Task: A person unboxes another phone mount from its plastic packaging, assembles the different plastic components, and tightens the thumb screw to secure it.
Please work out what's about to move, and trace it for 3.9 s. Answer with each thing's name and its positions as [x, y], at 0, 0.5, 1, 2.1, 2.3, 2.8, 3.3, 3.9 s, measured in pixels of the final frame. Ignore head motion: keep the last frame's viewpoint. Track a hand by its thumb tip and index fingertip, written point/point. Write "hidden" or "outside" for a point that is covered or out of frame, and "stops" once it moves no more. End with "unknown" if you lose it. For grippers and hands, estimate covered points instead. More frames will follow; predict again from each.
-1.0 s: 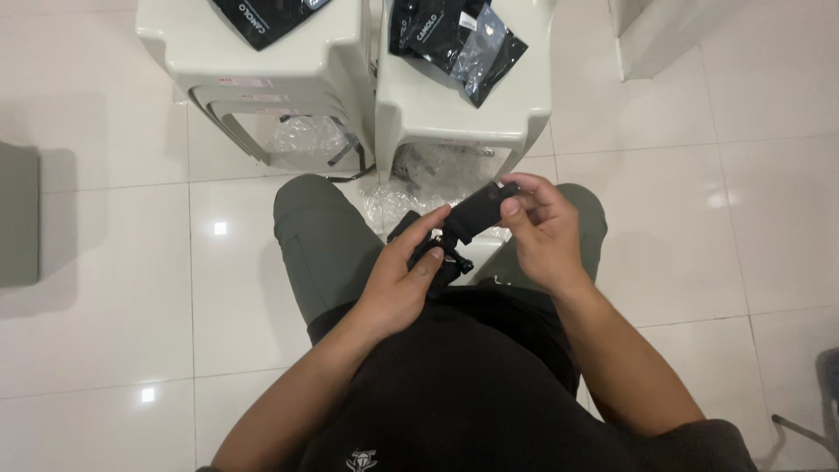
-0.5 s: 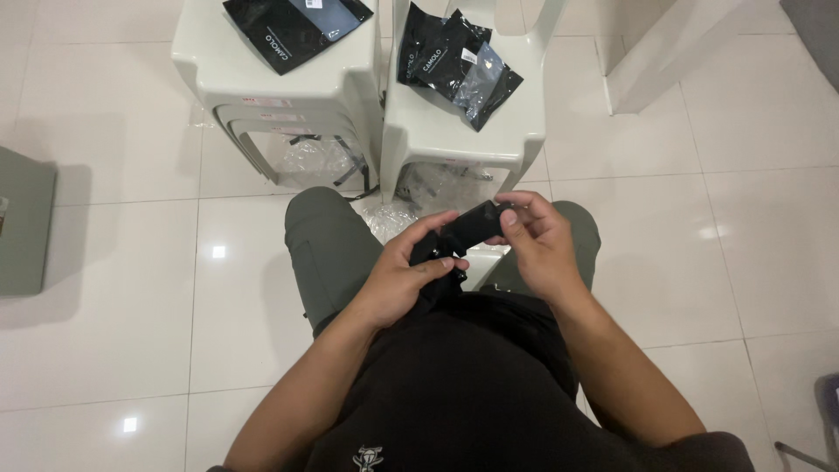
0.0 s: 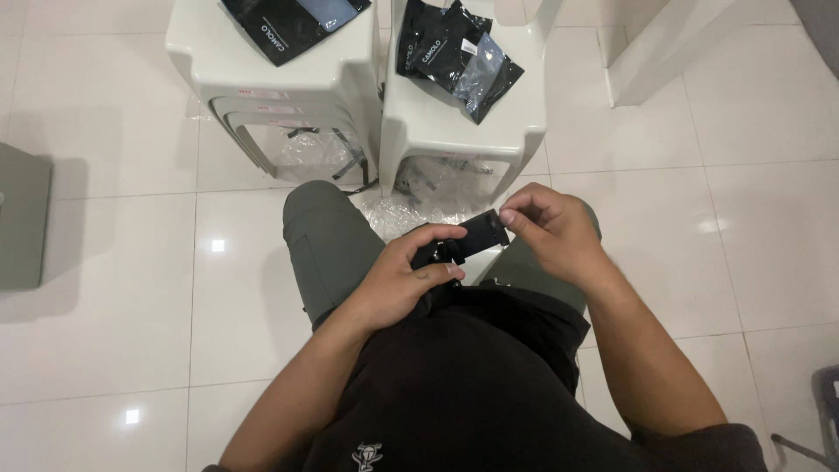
black phone mount assembly: [456, 246] [444, 246] [433, 242] [429, 240] [432, 239] [431, 240] [431, 240] [434, 230]
left hand: [457, 267]/[468, 226] [427, 263]/[435, 213] [410, 246]/[414, 197] [408, 240]/[409, 192] [410, 241]/[411, 191] [409, 240]/[410, 191] [409, 241]/[409, 194] [413, 240]/[418, 185]
right hand: [502, 207]/[502, 212] [504, 214]/[498, 214] [499, 222]/[494, 208] [498, 229]/[493, 199] [497, 227]/[490, 209] [499, 225]/[495, 207] [502, 224]/[497, 209] [517, 204]/[501, 204]

